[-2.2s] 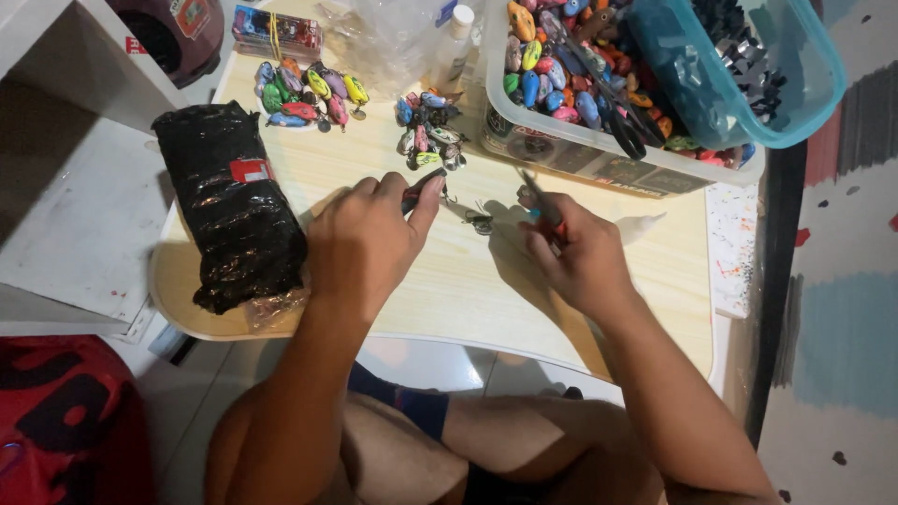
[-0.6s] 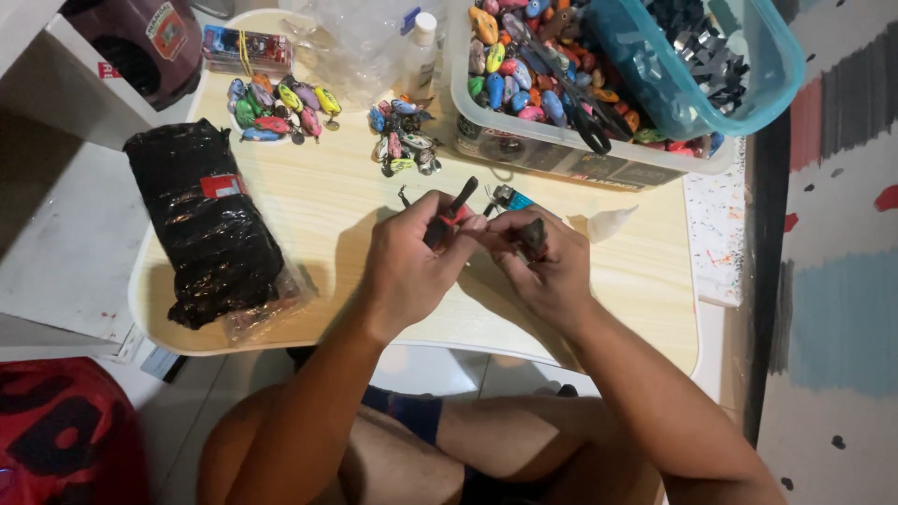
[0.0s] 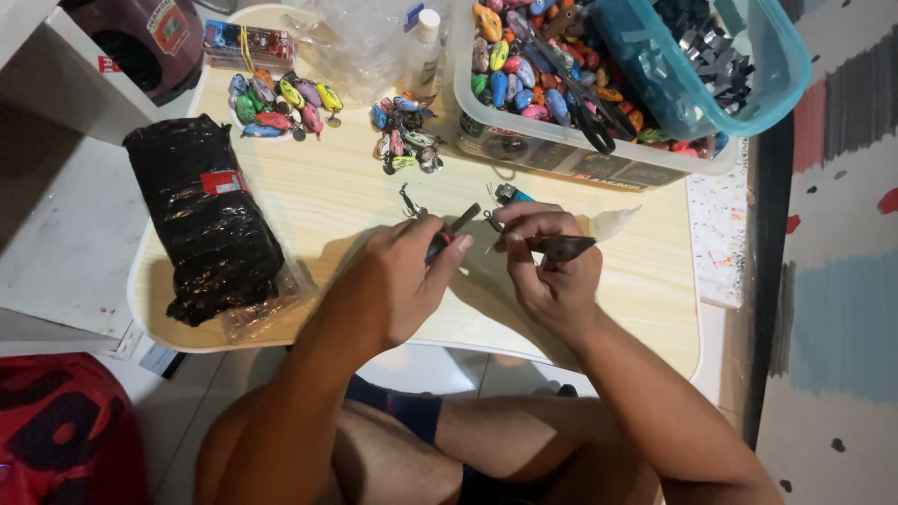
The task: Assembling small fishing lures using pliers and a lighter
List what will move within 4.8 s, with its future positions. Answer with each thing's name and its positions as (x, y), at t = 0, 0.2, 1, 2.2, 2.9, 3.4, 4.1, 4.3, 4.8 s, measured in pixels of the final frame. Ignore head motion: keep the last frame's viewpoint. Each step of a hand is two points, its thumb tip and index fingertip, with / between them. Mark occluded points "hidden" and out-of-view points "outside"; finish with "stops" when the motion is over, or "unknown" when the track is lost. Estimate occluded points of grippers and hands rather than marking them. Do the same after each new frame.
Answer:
small pliers with red and black handles: (442, 240) (447, 241) (449, 243) (389, 200) (385, 197) (394, 201) (401, 205) stops
long-nose pliers with red handles: (556, 247) (557, 248) (565, 243) (516, 238) (484, 254) (478, 252) (474, 249) (478, 255) (480, 261)
black double fishing hook: (494, 222) (493, 225) (493, 227) (441, 193) (435, 190) (444, 190) (447, 196) stops
left hand: (462, 247)/(447, 254) (470, 248)/(450, 259) (467, 250)/(450, 246) (414, 196)/(392, 207) (409, 191)/(387, 200) (420, 195)/(397, 204) (434, 197)/(411, 208) (436, 202)/(415, 215) (434, 201)/(417, 217)
right hand: (513, 232)/(516, 234) (510, 234)/(516, 238) (508, 234)/(515, 239) (519, 256)/(491, 194) (492, 286)/(467, 208) (481, 283)/(462, 198) (487, 260)/(470, 197) (488, 260)/(472, 198) (492, 262)/(477, 194)

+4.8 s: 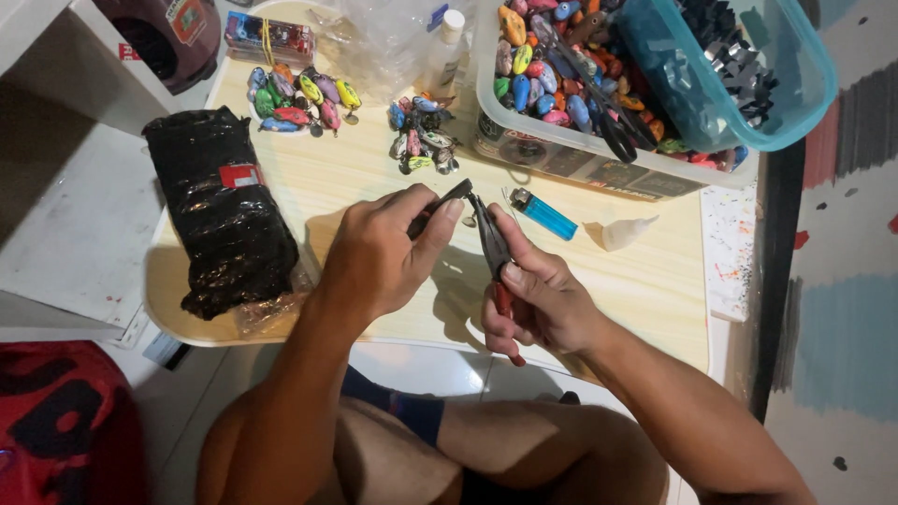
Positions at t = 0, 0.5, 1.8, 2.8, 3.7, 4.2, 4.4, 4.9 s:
small pliers with red and black handles: (428, 213) (405, 203) (424, 207) (409, 197) (356, 219) stops
long-nose pliers with red handles: (500, 269) (488, 278) (503, 258) (570, 220) (558, 227) (563, 240) (544, 259) (541, 271)
black double fishing hook: (473, 209) (458, 196) (463, 204) (507, 237) (517, 262) (473, 232) (476, 238) (475, 249)
left hand: (459, 208)/(440, 223) (434, 194)/(410, 202) (446, 206)/(416, 213) (421, 211)/(395, 185) (508, 270)/(508, 265) (467, 249)/(488, 220) (469, 256)/(488, 229) (467, 264)/(495, 234)
right hand: (512, 272)/(500, 202) (486, 302)/(477, 216) (495, 297)/(486, 205) (538, 225)/(532, 237) (533, 236)/(527, 244) (555, 261)/(544, 213) (554, 275)/(526, 240) (544, 285)/(511, 254)

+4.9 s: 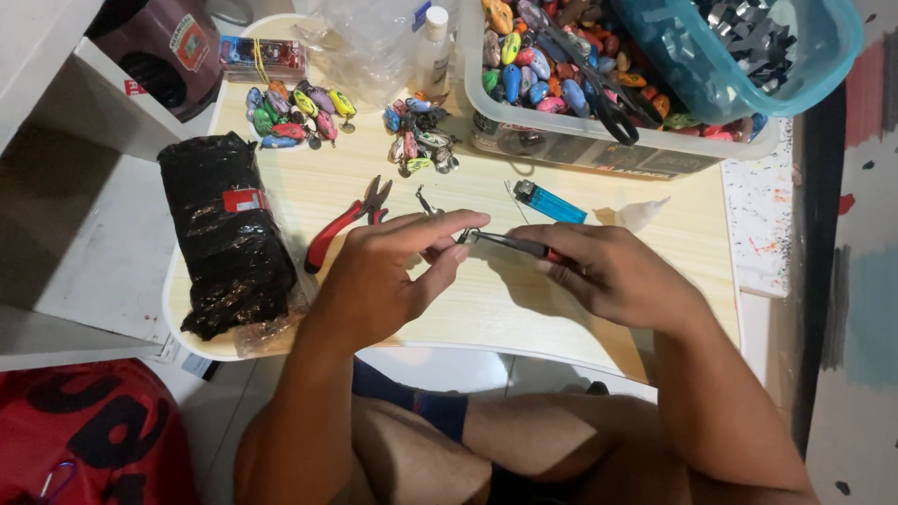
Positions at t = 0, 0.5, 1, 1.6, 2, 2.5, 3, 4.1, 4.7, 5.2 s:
small pliers with red and black handles: (352, 220) (352, 220) (352, 220) (352, 220) (352, 220) (352, 220) (352, 220) (361, 212) (452, 221) (586, 275)
long-nose pliers with red handles: (540, 251) (525, 266) (518, 258) (551, 232) (551, 232) (519, 230) (538, 233) (526, 236) (595, 246) (822, 244)
black double fishing hook: (467, 236) (461, 243) (454, 229) hidden hidden hidden (421, 225) stops
left hand: (457, 251)/(482, 219) (449, 267)/(476, 236) (441, 254)/(466, 226) (421, 208)/(423, 200) (466, 221)/(472, 205) (499, 240)/(511, 212) (522, 260)/(527, 221) (399, 235)/(367, 223) (458, 248)/(441, 239) (567, 301)/(560, 291)
right hand: (545, 265)/(509, 237) (524, 275)/(513, 267) (538, 283)/(519, 247) (563, 248)/(552, 222) (556, 243)/(549, 220) (519, 253)/(511, 219) (567, 256)/(567, 216) (526, 271)/(537, 260) (586, 287)/(594, 265) (776, 295)/(799, 285)

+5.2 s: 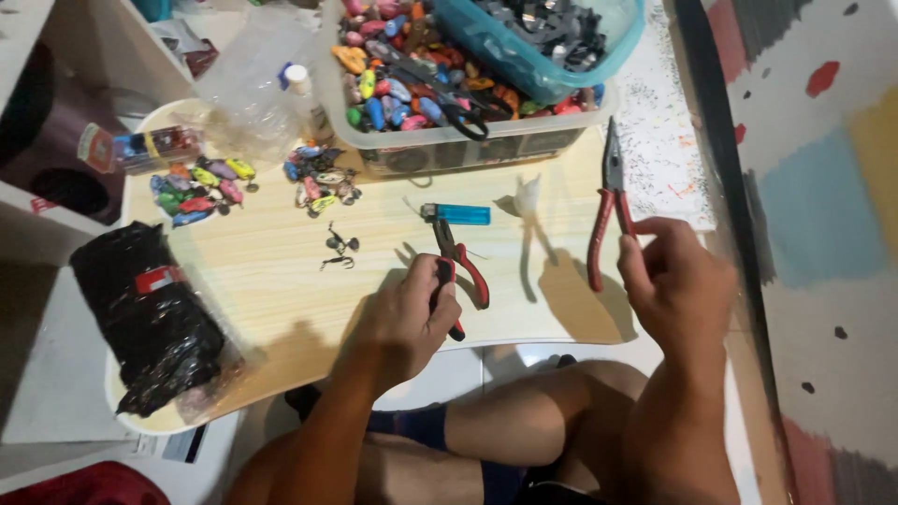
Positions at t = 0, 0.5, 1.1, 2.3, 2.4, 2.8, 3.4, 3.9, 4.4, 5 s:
small pliers with red and black handles: (456, 269) (498, 275) (593, 208) hidden hidden hidden (590, 201) stops
long-nose pliers with red handles: (612, 194) (611, 192) (622, 184) (589, 183) stops
blue lighter: (456, 213) (456, 213) (456, 213) (456, 213) (456, 213) (456, 213) (457, 210) (538, 184) (533, 198) (554, 199)
small white glue bottle: (528, 198) (528, 198) (528, 198) (551, 172) (566, 162) stops
left hand: (449, 296)/(445, 289) (497, 297)/(495, 286) (601, 220)/(588, 224) (454, 289)/(447, 273) (449, 288)/(443, 271) (445, 289)/(438, 270) (386, 267)/(376, 251) stops
right hand: (629, 242)/(642, 229) (614, 226)/(621, 219) (621, 227)/(615, 208) (542, 193)/(560, 185) (559, 181)/(575, 179) (563, 174)/(585, 170) (474, 225)/(467, 211) (546, 197)/(547, 191) (526, 209)/(535, 203) (444, 242)/(438, 217)

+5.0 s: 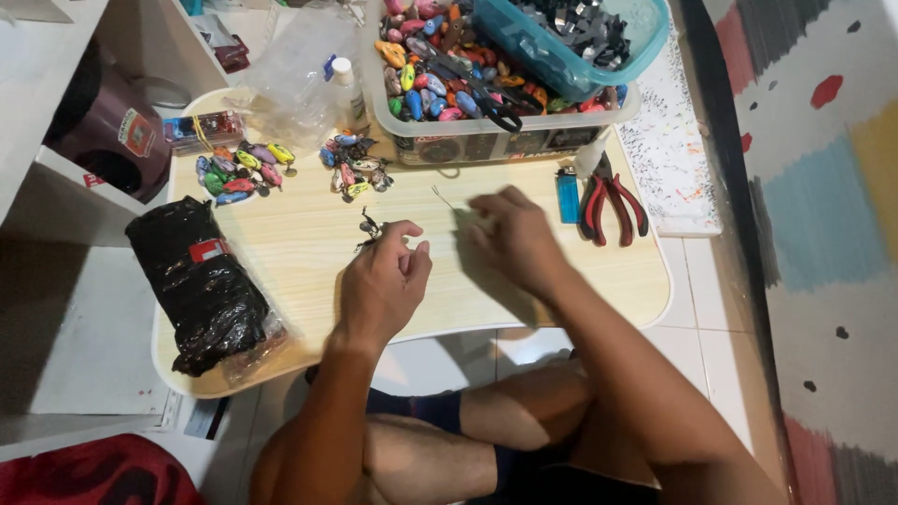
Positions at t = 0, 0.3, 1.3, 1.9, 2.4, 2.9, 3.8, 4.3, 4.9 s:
black hook with round spinner blades: (369, 224) (369, 224) (369, 224) (369, 224) (369, 224) (369, 224) (369, 224) (369, 224) (405, 225)
black-handled scissors: (476, 88) (476, 88) (489, 94) (467, 200) (417, 242) (527, 239) (639, 206) (623, 205) (623, 205)
left hand: (424, 250)/(416, 236) (416, 249)/(412, 234) (395, 247)/(387, 233) (447, 267)/(418, 211) (419, 258)/(438, 268) (449, 272)/(454, 242) (380, 242)/(371, 214) stops
right hand: (476, 230)/(472, 206) (450, 213)/(454, 204) (512, 137)/(520, 122) (519, 239)/(530, 250) (444, 275)/(469, 241) (540, 271)/(551, 266) (634, 221)/(651, 229) (481, 232)/(481, 216) (423, 237)/(416, 228)

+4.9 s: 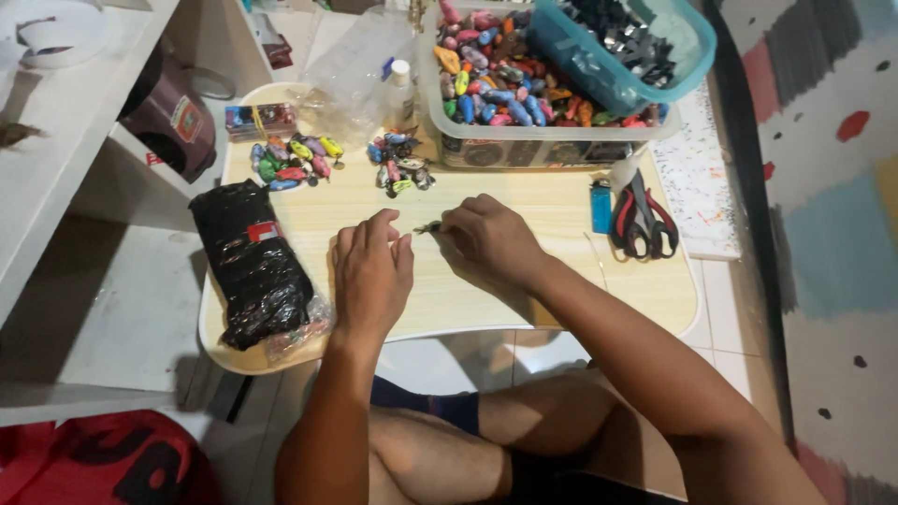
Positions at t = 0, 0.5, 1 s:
black double fishing hook: (425, 230) (586, 188) (586, 202)
black hook with round spinner blades: (434, 224) (591, 185) (593, 192)
right hand: (450, 237)/(444, 228) (597, 192)/(597, 188) (482, 246)/(480, 238)

